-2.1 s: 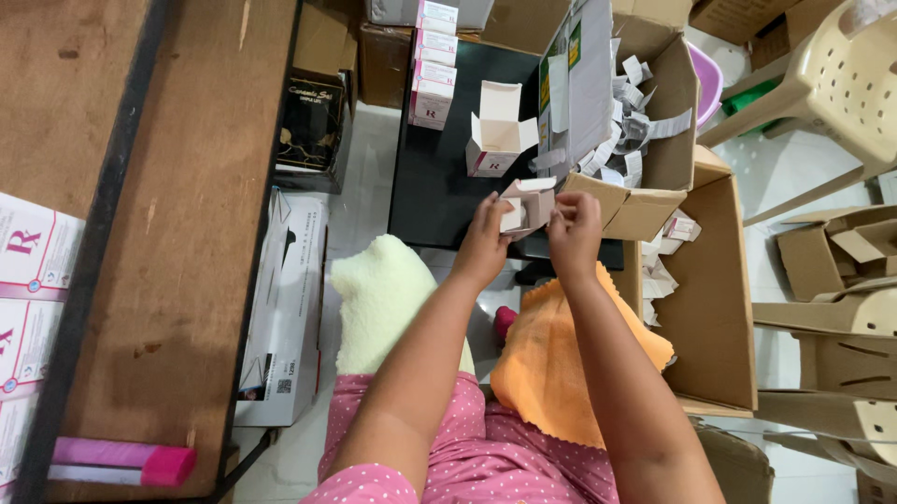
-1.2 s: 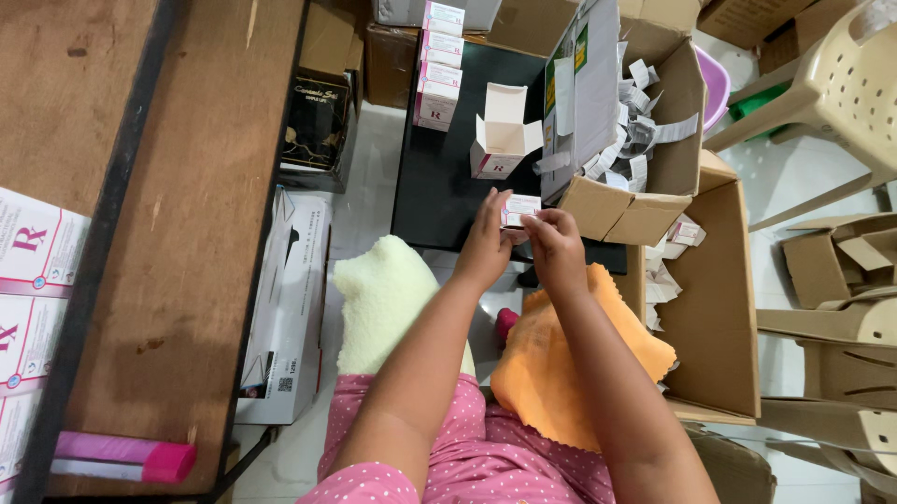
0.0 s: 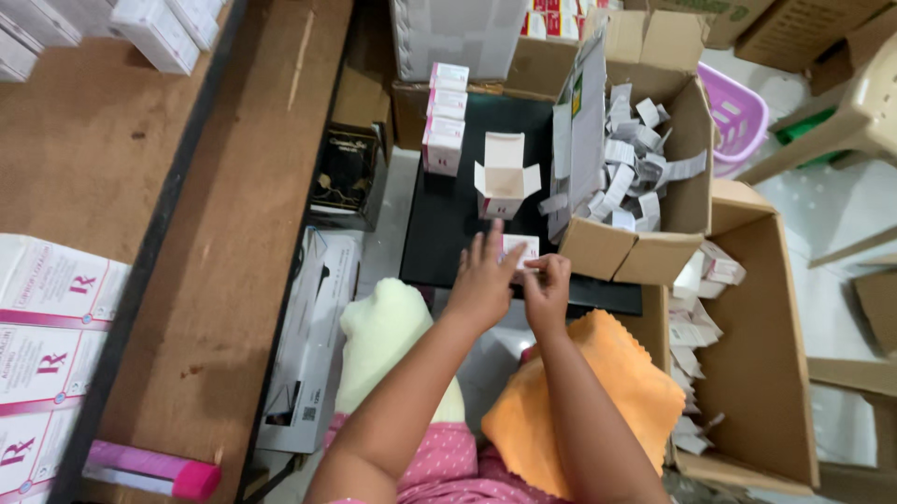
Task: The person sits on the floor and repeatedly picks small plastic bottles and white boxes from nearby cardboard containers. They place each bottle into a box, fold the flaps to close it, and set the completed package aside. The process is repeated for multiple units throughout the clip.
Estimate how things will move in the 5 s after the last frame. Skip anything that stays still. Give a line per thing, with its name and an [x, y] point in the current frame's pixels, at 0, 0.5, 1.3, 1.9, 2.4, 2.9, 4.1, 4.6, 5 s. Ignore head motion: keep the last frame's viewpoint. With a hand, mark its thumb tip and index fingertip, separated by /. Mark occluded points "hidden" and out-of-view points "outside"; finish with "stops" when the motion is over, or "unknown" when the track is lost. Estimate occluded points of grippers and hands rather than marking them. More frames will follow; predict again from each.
white and pink medicine box: [520, 255] [508, 258] [516, 238] [514, 189] [488, 101] [481, 128] stops
white and pink medicine box: [503, 185] [508, 192] [495, 243] [474, 264] stops
folded paper leaflet: hidden hidden hidden hidden hidden hidden [656, 396] [703, 427] [708, 433]
left hand: [509, 287]/[521, 242] [498, 212]/[508, 203] [508, 254]/[511, 223] [508, 189]/[527, 168] [492, 94]/[509, 57] [647, 157]/[651, 155] [673, 397]/[661, 390] [692, 421]/[685, 418] [691, 420]/[694, 415]
right hand: [528, 274]/[530, 268] [508, 274]/[528, 254] [520, 265]/[537, 234] [520, 250]/[534, 232] [529, 235]/[538, 221] [522, 249]/[530, 236] [662, 410]/[668, 411] [583, 503]/[588, 496] [565, 474]/[567, 470]

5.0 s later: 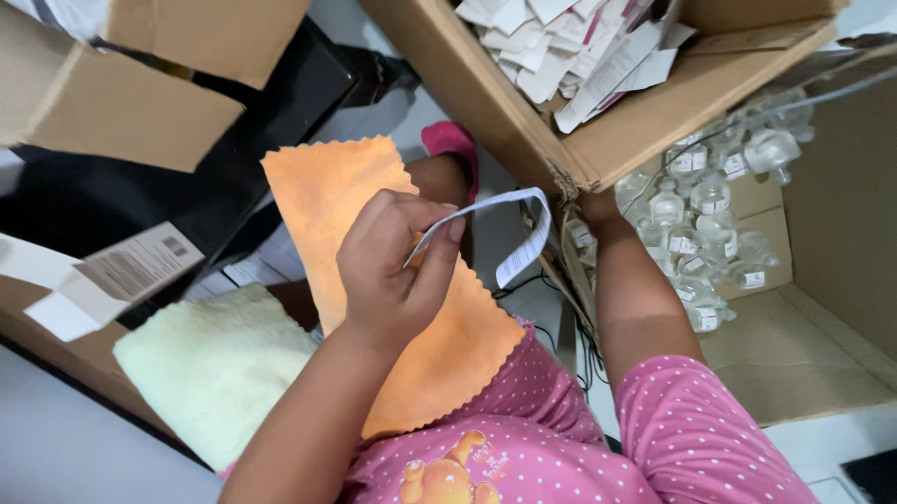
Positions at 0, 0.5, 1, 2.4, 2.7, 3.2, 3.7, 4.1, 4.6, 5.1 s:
white and pink medicine box: [112, 276] [112, 276] [112, 276] [112, 276] [112, 276] [112, 276] [112, 276] [125, 267] [128, 259] [107, 269]
folded paper leaflet: [505, 210] [500, 215] [489, 234] [281, 341] [311, 353] [329, 367] [354, 339] [318, 364] [75, 382] hidden
small clear plastic bottle: hidden hidden hidden [305, 370] [325, 353] [347, 362] [379, 338] [336, 363] [59, 371] [57, 331]
left hand: [459, 218]/[446, 216] [452, 230]/[440, 226] [437, 248]/[426, 244] [303, 327]/[294, 328] [366, 381]/[293, 331] [432, 391]/[329, 330] [209, 369]/[148, 392] [164, 288]/[48, 264] [187, 274]/[117, 253] [167, 289]/[104, 265]
right hand: [578, 190]/[585, 177] [577, 169]/[582, 168] [582, 165]/[580, 157] [315, 372]/[289, 350] [331, 356]/[327, 337] [346, 388]/[365, 346] [373, 360]/[398, 329] [345, 387]/[347, 355] [107, 391]/[32, 355] [107, 341]/[22, 324]

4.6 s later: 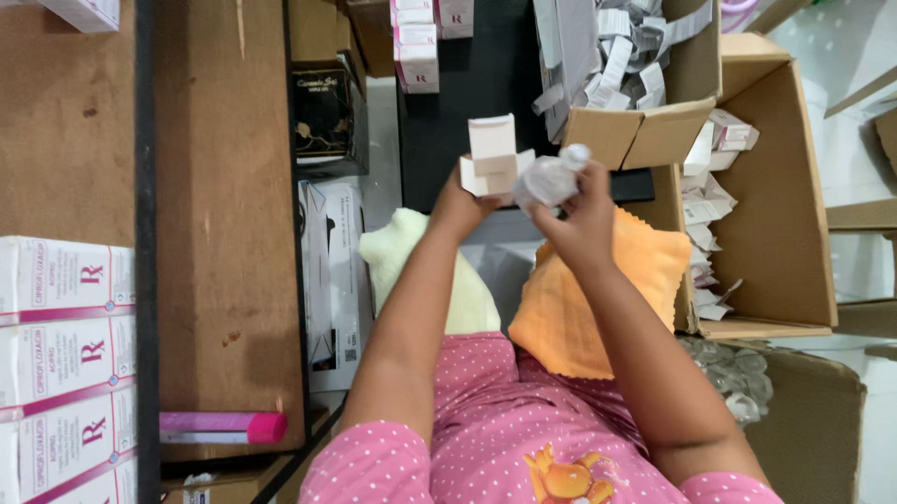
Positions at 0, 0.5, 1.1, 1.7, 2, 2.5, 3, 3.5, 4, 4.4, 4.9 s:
white and pink medicine box: [495, 168] [502, 163] [503, 164] [505, 165] [507, 166] [505, 174] [503, 166] [494, 171] [500, 169] [501, 117] [459, 26]
small clear plastic bottle: [551, 179] [496, 163] [502, 171] [504, 174] [506, 173] hidden hidden hidden hidden hidden hidden
left hand: [500, 200]/[482, 161] [501, 196]/[488, 160] [498, 200]/[482, 155] [499, 190]/[488, 153] [508, 194]/[481, 149] [507, 195]/[485, 162] [495, 190]/[484, 182] [492, 187]/[469, 165] [485, 192]/[479, 161] [482, 191]/[464, 143] [487, 172]/[481, 147]
right hand: [532, 206]/[567, 166] [490, 188]/[507, 148] [491, 192]/[516, 158] [489, 190]/[506, 164] [507, 176]/[532, 150] [519, 170]/[534, 143] [526, 162]/[525, 126] [504, 181]/[493, 169] [499, 195]/[501, 178] [501, 129]/[507, 120] [472, 26]/[469, 12]

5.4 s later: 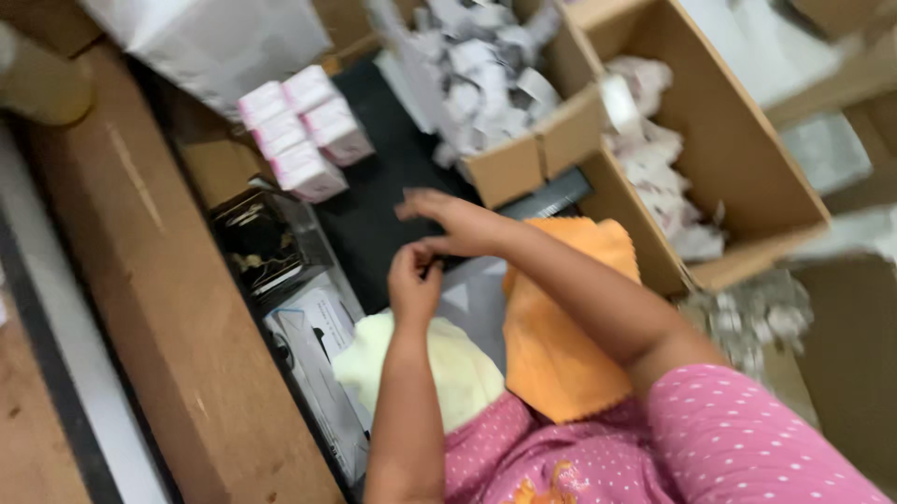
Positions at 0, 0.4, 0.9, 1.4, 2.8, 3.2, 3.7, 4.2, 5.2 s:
white and pink medicine box: hidden hidden hidden hidden hidden hidden [703, 259] [838, 199] [475, 217]
small clear plastic bottle: hidden hidden hidden hidden [871, 340] [798, 266] [760, 252] [832, 324] [353, 296]
left hand: [440, 263]/[428, 255] [451, 279]/[447, 270] [740, 363]/[745, 342] [724, 356]/[720, 338] [769, 392]/[789, 329] [753, 338]/[735, 302] [744, 325]/[719, 292] [741, 358]/[704, 304] [377, 273]/[319, 281]
right hand: [422, 251]/[401, 210] [713, 302]/[698, 291] [735, 430]/[736, 418] [686, 438]/[699, 433] [800, 385]/[808, 386] [683, 262]/[701, 245] [697, 244]/[704, 247] outside [567, 213]/[520, 205]

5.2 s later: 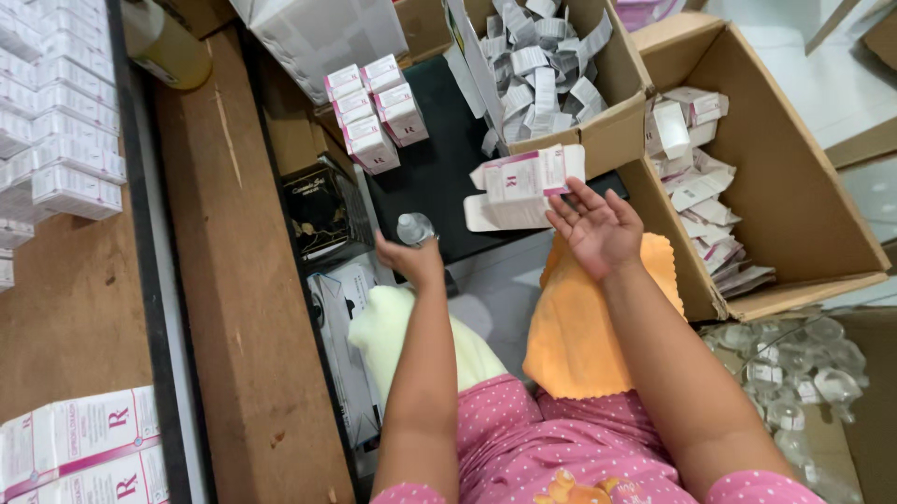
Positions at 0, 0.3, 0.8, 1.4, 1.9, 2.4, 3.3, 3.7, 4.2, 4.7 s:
white and pink medicine box: [527, 188] [499, 200] [498, 254] [519, 243] [500, 239] [505, 246] [503, 256] [530, 260] [521, 265] [483, 226]
left hand: [430, 235]/[380, 230] [519, 265]/[480, 246] [539, 287]/[463, 239] [528, 263]/[506, 237] [511, 259]/[507, 252] [515, 261]/[510, 250] [464, 235]/[497, 242] [494, 247]/[467, 228] [535, 297]/[506, 239] [510, 244]/[451, 219]
right hand: [610, 193]/[569, 184] [613, 187]/[562, 185] [537, 220]/[515, 228] [544, 231]/[535, 207] [532, 245]/[523, 228] [533, 245]/[534, 233] [519, 274]/[521, 240] [540, 231]/[544, 238] [531, 235]/[531, 227] [518, 263]/[514, 246]

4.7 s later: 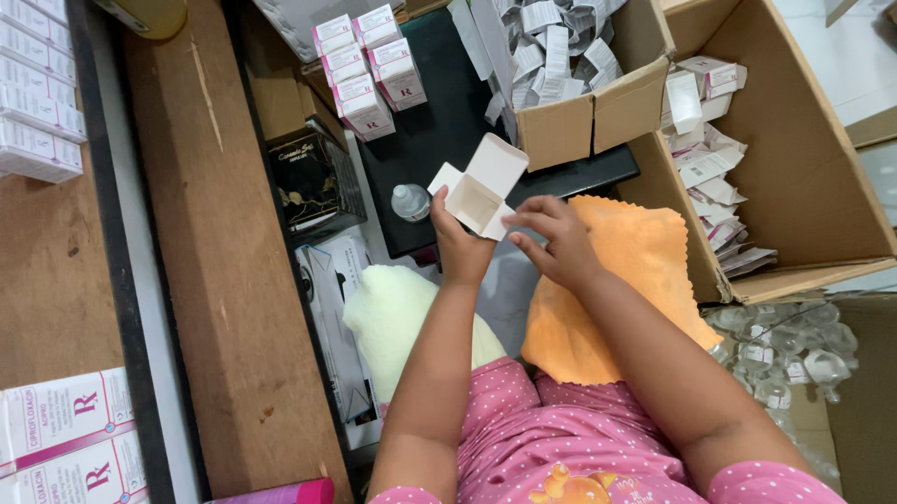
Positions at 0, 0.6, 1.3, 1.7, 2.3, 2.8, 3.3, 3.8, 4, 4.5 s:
white and pink medicine box: [476, 196] [471, 160] [483, 140] stops
small clear plastic bottle: [411, 202] [411, 202] [411, 202] [410, 205] [419, 201] [541, 237] [535, 231] [530, 232] [530, 231] [532, 249]
folded paper leaflet: hidden hidden [543, 92] [588, 37] [679, 155] [580, 240] [574, 230] [573, 226] [579, 212] [574, 234]
orange cloth: [611, 291] [611, 291] [611, 291] [611, 291] [611, 291] [611, 291] [606, 287] [624, 266] stops
left hand: [505, 216]/[443, 188] [507, 229]/[449, 180] [425, 199]/[377, 204] [434, 207]/[392, 204] [446, 201]/[396, 195] [554, 263]/[529, 213] [549, 254]/[524, 207] [551, 254]/[520, 207] [552, 252]/[520, 206] [549, 268]/[527, 220]
right hand: [514, 237]/[510, 218] [488, 193]/[498, 145] [540, 92]/[544, 80] [580, 41]/[589, 27] [701, 132]/[693, 130] [560, 209]/[550, 206] [641, 190]/[685, 167] [668, 194]/[716, 170] [669, 211]/[699, 184] [606, 220]/[578, 204]

